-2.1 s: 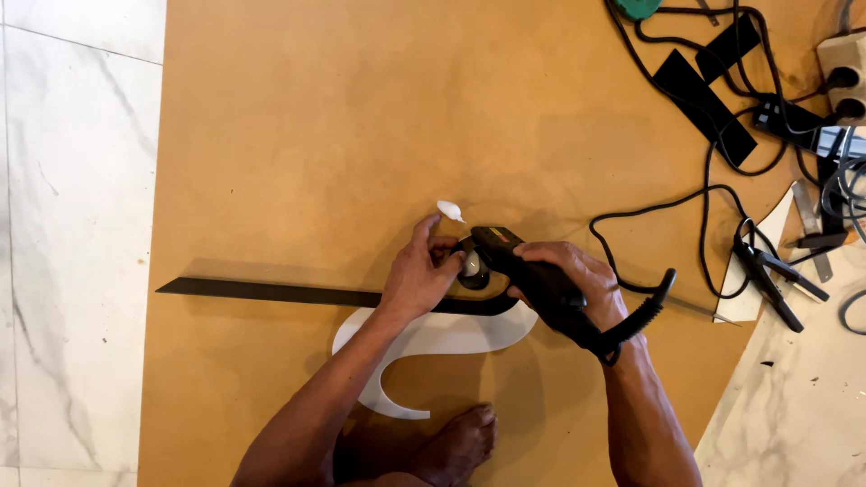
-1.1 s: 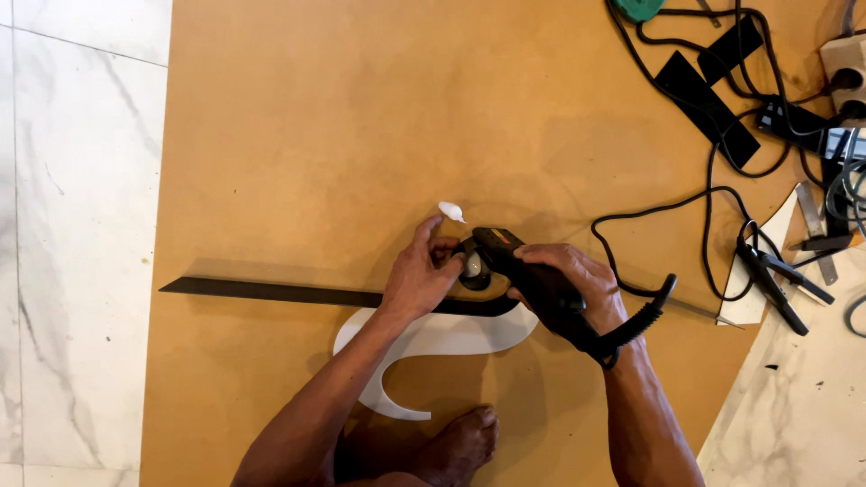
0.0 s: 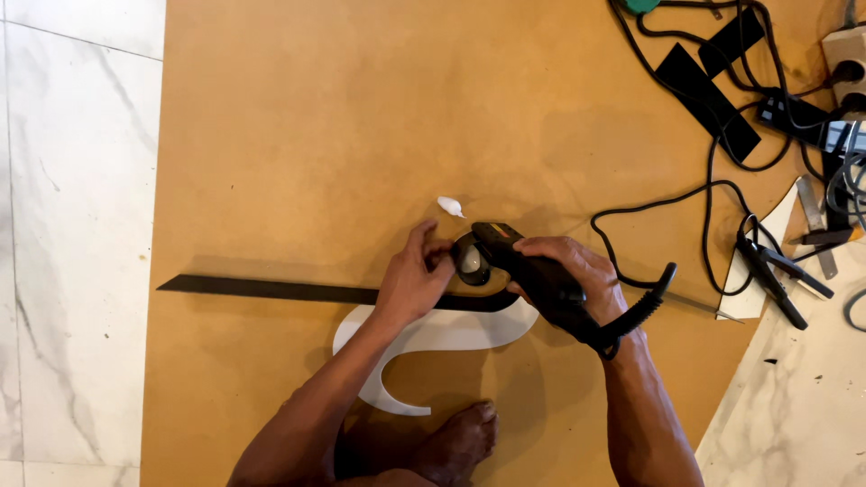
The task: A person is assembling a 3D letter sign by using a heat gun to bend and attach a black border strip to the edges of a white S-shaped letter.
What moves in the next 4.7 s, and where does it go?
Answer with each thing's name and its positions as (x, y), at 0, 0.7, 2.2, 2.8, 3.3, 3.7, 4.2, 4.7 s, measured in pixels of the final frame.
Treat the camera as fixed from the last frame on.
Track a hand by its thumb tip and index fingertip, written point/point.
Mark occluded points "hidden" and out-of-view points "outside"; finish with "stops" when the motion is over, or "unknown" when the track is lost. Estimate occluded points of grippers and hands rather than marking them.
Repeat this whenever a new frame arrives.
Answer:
black hair straightener (heating iron): (541, 280) (542, 279) (576, 284) (579, 290) (577, 291) (583, 291) stops
long black border strip: (330, 294) (330, 293) (341, 290) stops
left hand: (454, 260)/(436, 221) (454, 262)/(426, 221) (475, 275)/(459, 218) (475, 269)/(470, 221) (469, 252)/(458, 227) (464, 254)/(451, 223) stops
right hand: (511, 283)/(522, 248) (512, 282)/(524, 249) (545, 280)/(566, 257) (549, 281)/(569, 261) (547, 280)/(564, 261) (553, 279)/(571, 262) stops

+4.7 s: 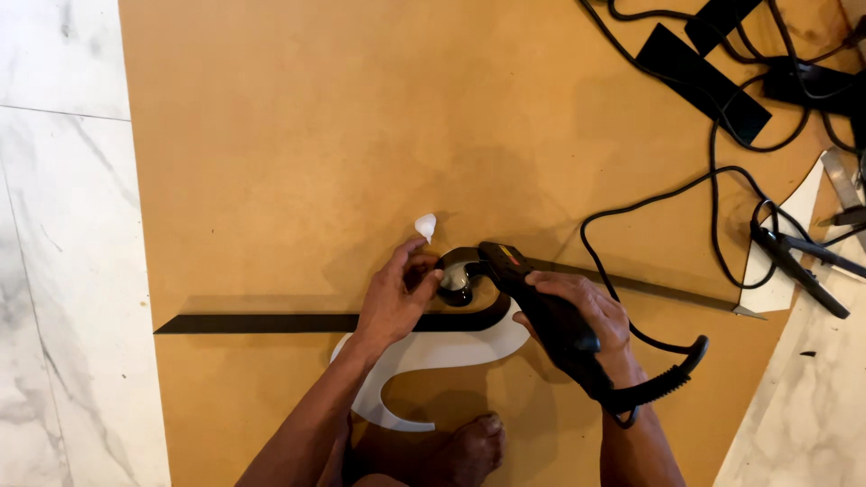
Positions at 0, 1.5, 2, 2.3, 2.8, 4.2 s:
black hair straightener (heating iron): (551, 318) (535, 313) (520, 309) stops
left hand: (440, 274)/(426, 242) (441, 272)/(425, 242) (439, 275)/(423, 243) (439, 278)/(423, 245) (453, 280)/(454, 249) (406, 276)/(404, 252)
right hand: (519, 308)/(535, 288) (503, 304)/(522, 284) (488, 303)/(502, 276) (489, 305)/(497, 275) (486, 310)/(497, 278) (487, 312)/(501, 285)

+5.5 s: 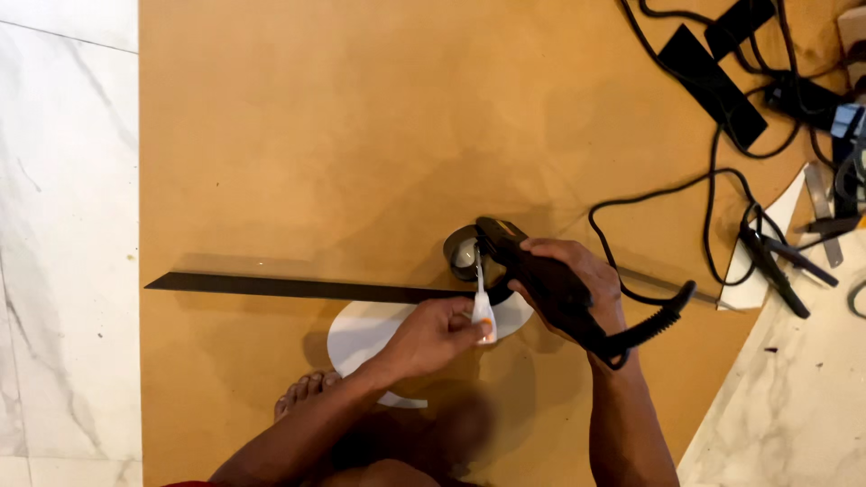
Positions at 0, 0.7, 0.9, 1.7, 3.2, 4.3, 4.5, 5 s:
black hair straightener (heating iron): (545, 280) (545, 283) (545, 282) (546, 284) (548, 281) (562, 285) stops
small white glue bottle: (483, 315) (482, 283) (481, 281) (422, 250) (416, 197) stops
left hand: (487, 334)/(489, 326) (488, 280)/(487, 288) (486, 277)/(485, 285) (430, 272)/(431, 245) (461, 243)/(440, 233) stops
right hand: (515, 278)/(530, 251) (519, 276)/(529, 247) (514, 284)/(529, 249) (512, 281)/(528, 250) (513, 291)/(530, 246) (535, 262)/(540, 237) (541, 280)/(556, 251) (551, 296)/(551, 252)

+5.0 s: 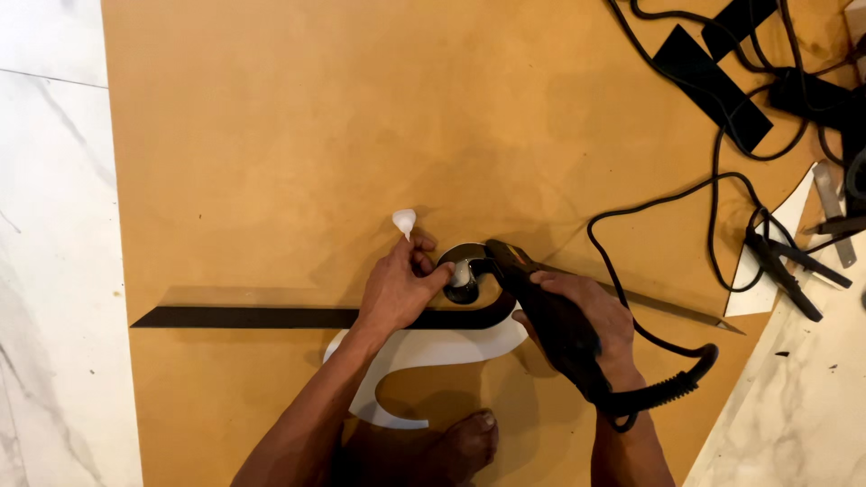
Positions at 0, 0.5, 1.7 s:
black hair straightener (heating iron): (552, 322) (574, 323) (559, 320)
left hand: (450, 268)/(431, 251) (450, 268)/(431, 251) (470, 281)/(470, 212)
right hand: (543, 330)/(543, 279) (528, 322)/(556, 278) (528, 321)/(555, 277)

